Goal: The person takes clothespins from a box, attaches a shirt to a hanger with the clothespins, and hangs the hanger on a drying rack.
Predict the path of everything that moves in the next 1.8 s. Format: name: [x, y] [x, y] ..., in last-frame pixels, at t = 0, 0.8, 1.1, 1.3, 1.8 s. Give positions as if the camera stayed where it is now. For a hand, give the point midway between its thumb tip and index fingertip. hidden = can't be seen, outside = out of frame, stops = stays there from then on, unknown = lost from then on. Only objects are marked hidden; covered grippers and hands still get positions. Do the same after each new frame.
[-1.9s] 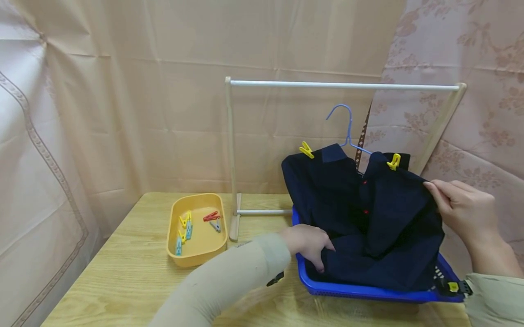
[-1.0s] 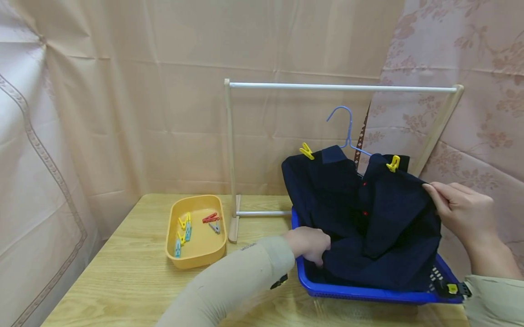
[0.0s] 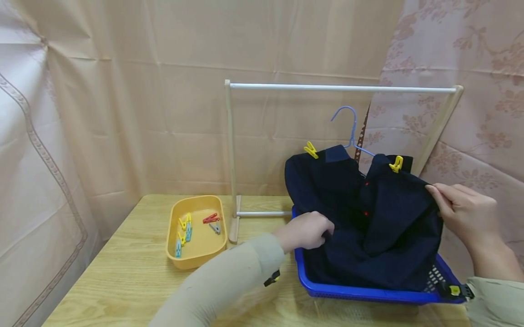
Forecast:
dark navy shirt with red buttons: [368, 221] [368, 218] [366, 216] [364, 214] [356, 211]
left hand: [328, 237] [327, 218] [323, 208] [319, 202] [301, 189]

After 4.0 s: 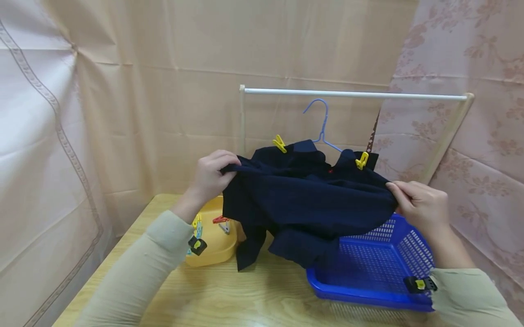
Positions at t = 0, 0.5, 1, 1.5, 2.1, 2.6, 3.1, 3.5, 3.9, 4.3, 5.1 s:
dark navy shirt with red buttons: [306, 200] [295, 199] [293, 203] [296, 211] [302, 223] [303, 226] stops
left hand: [240, 166] [228, 165] [225, 172] [229, 194] [240, 233] [247, 251] [251, 269] [251, 268] [248, 258] [243, 242] [234, 198]
right hand: [389, 187] [379, 185] [378, 185] [382, 185] [387, 185] [387, 185] [386, 184] [387, 184] [387, 183] [388, 184] [391, 186]

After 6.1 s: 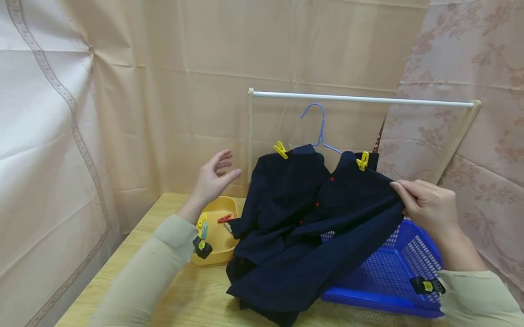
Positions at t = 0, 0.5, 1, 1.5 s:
left hand: [237, 160] [242, 156] [247, 155] [249, 152]

